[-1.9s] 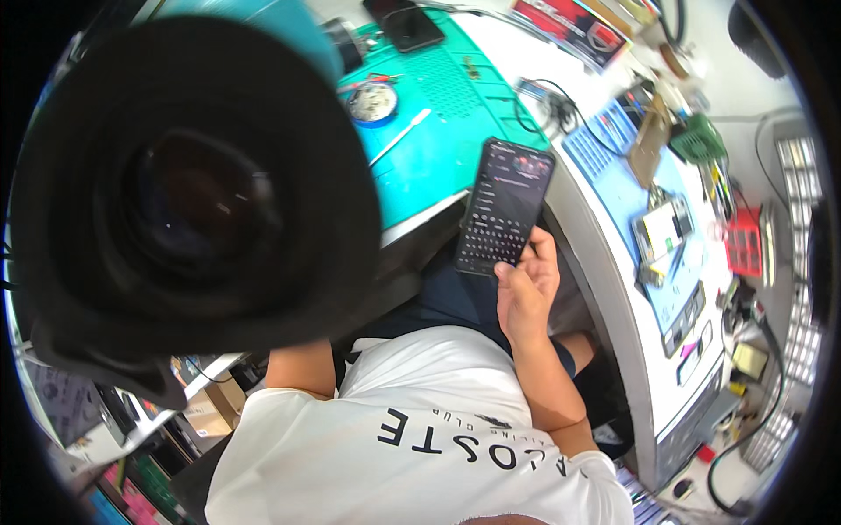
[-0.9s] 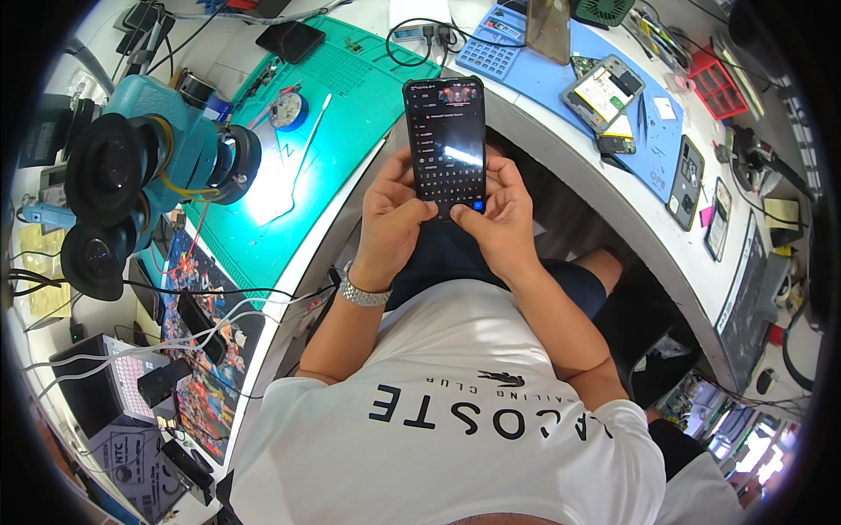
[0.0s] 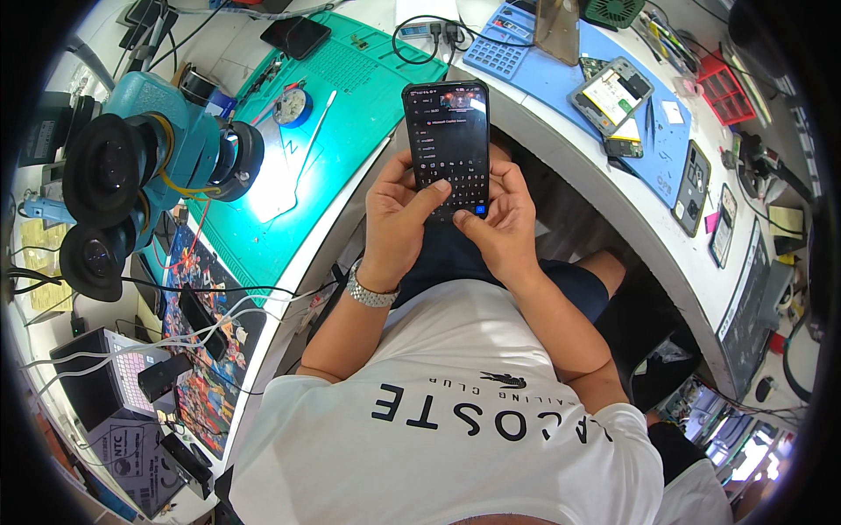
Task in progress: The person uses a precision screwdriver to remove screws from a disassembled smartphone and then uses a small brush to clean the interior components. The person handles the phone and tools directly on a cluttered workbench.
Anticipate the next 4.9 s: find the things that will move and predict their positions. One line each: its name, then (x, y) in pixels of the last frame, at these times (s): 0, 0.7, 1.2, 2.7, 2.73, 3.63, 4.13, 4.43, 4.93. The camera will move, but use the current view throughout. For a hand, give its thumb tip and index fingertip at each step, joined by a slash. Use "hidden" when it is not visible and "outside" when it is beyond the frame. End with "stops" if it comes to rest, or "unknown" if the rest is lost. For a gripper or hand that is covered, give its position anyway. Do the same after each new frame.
black smartphone with lit screen: (449, 148) (447, 150) (448, 148) (446, 149) (446, 150) (732, 104) (717, 103) (721, 110) (733, 104)
left hand: (445, 184)/(436, 150) (458, 184)/(438, 152) (432, 183)/(432, 148) (437, 185)/(432, 150) (437, 182)/(434, 149) (720, 66)/(730, 78) (711, 77)/(717, 83) (717, 82)/(721, 90) (716, 50)/(704, 47)
right hand: (457, 212)/(473, 164) (455, 213)/(473, 165) (458, 211)/(474, 163) (478, 208)/(472, 161) (480, 208)/(474, 161) (744, 203)/(741, 191) (738, 261)/(740, 257) (737, 264)/(738, 261) unknown

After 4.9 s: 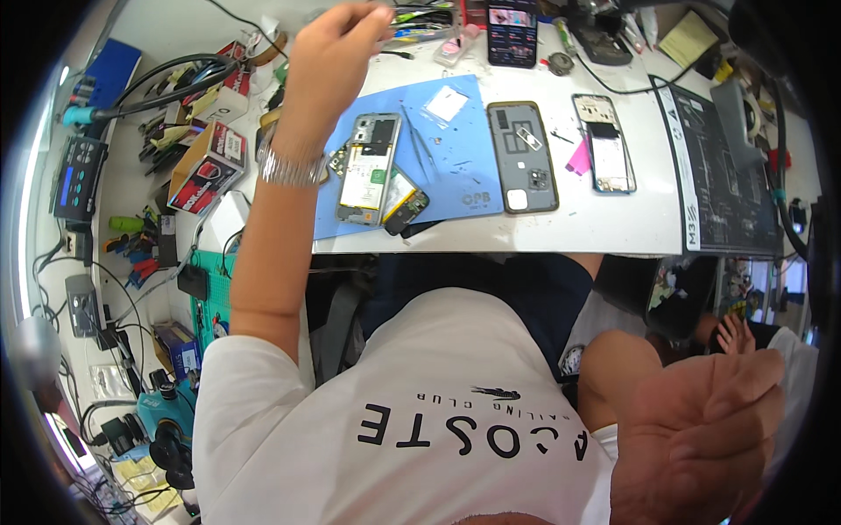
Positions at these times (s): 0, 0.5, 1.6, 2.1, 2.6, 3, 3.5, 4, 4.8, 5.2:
opened gray-blue phone with white battery: (369, 168) (374, 157) (299, 174) (322, 202) (329, 218) (316, 224) (328, 222) (312, 225) (342, 217) (347, 216)
silver precision screwdriver with red cap: hidden hidden (394, 23) outside outside outside (457, 56) (452, 112) (466, 133) (479, 160)
left hand: (385, 16)/(390, 19) (392, 177)/(348, 161) (268, 190)/(302, 151) (297, 204)/(336, 174) (306, 214)/(339, 189) (291, 222)/(332, 197) (297, 218)/(339, 196) (282, 228)/(319, 200) (309, 213)/(351, 191) (314, 213)/(359, 192)

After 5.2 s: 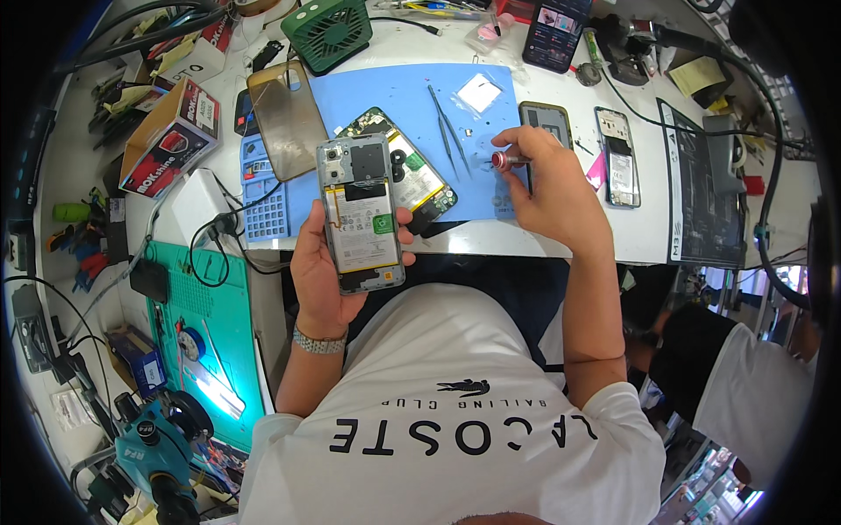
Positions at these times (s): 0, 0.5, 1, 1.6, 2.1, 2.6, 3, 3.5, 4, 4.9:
opened gray-blue phone with white battery: (360, 213) (375, 217) (301, 215) (279, 215) (304, 209) (275, 217) (282, 214) (294, 217) (302, 215) (269, 219)
opened black phone with yellow-edged battery: (406, 173) (406, 173) (385, 165) (389, 148) (390, 142) (385, 138) (378, 136) (377, 135) (384, 114) (413, 104)
silver precision screwdriver with red cap: (511, 161) (502, 182) (402, 168) (410, 123) (436, 117) (403, 136) (388, 129) hidden hidden (461, 86)
left hand: (314, 205)/(372, 183) (329, 206)/(388, 188) (255, 218)/(307, 184) (237, 223)/(280, 187) (255, 211)/(306, 180) (228, 225)/(274, 187) (241, 221)/(283, 186) (250, 221)/(295, 185) (256, 219)/(304, 183) (229, 225)/(269, 182)
right hand: (518, 178)/(502, 146) (509, 188)/(497, 162) (396, 221)/(410, 179) (397, 190)/(415, 134) (421, 161)/(435, 120) (382, 183)/(407, 142) (387, 178)/(405, 147) (393, 179)/(405, 148) (386, 158)/(411, 118) (411, 142)/(452, 96)

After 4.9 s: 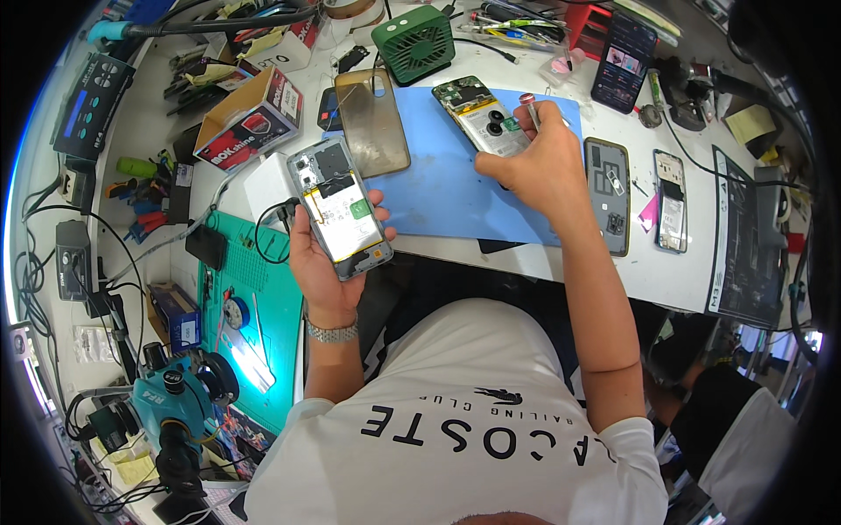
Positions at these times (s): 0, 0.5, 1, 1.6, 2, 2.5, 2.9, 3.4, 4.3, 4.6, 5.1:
opened gray-blue phone with white battery: (340, 210) (343, 215) (336, 221) (370, 216) (399, 215) (406, 216) (406, 219) (414, 223) (425, 226) (418, 224) (415, 224)
opened black phone with yellow-edged battery: (488, 126) (442, 131) (461, 132) stops
silver precision screwdriver with red cap: (534, 115) (428, 106) (420, 119) (411, 136) (463, 145) (454, 158) (467, 146) (496, 137) (511, 141) (563, 129) (639, 71)
left hand: (301, 209)/(346, 176) (303, 216)/(349, 188) (297, 223)/(340, 193) (329, 212)/(378, 190) (358, 205)/(411, 186) (361, 211)/(419, 193) (365, 216)/(422, 200) (373, 219)/(433, 206) (384, 212)/(443, 202) (375, 212)/(432, 201) (374, 210)/(429, 199)
right hand: (483, 162)/(524, 123) (428, 139)/(426, 98) (372, 150)/(344, 128) (397, 152)/(402, 111) (433, 152)/(465, 104) (436, 165)/(442, 134) (440, 164)/(470, 107) (448, 166)/(482, 120) (470, 164)/(488, 122) (548, 119)/(550, 116) (643, 76)/(638, 44)

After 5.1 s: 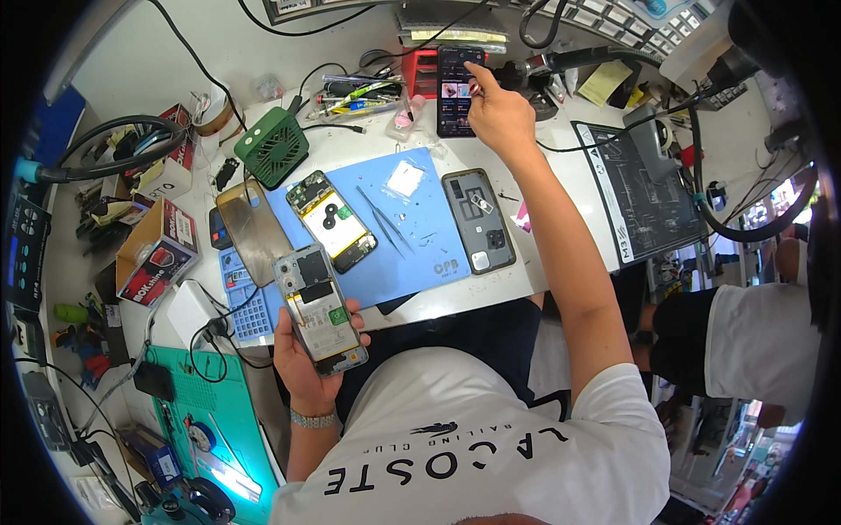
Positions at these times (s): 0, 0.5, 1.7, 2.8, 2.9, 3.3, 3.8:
silver precision screwdriver with red cap: (477, 93) (487, 98) (463, 136) (487, 141) (487, 141) (470, 135) (470, 134)
right hand: (481, 96)/(471, 68) (482, 100)/(480, 82) (457, 134)/(450, 122) (482, 142)/(477, 127) (481, 141)/(477, 126) (464, 131)/(458, 117) (461, 130)/(455, 117)

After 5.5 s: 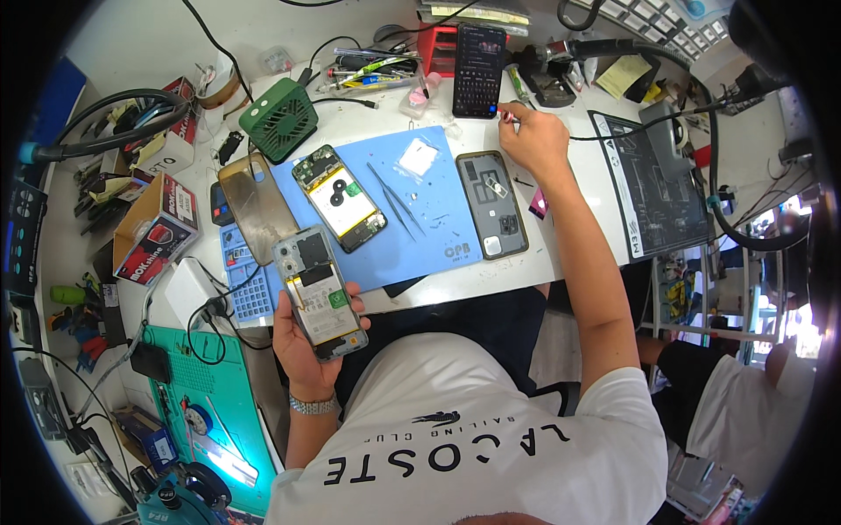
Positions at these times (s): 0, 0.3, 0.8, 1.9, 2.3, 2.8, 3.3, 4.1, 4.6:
opened gray-blue phone with white battery: hidden (321, 293) hidden (328, 302) stops
silver precision screwdriver with red cap: (510, 119) (484, 119) (499, 128) (405, 179) (373, 204) (371, 204) (376, 197) (372, 202) (352, 221)
right hand: (507, 120)/(503, 108) (478, 117)/(470, 102) (494, 125)/(488, 112) (382, 191)/(398, 154) (356, 223)/(388, 177) (355, 221)/(387, 176) (356, 211)/(392, 167) (352, 222)/(387, 175) (348, 229)/(351, 208)

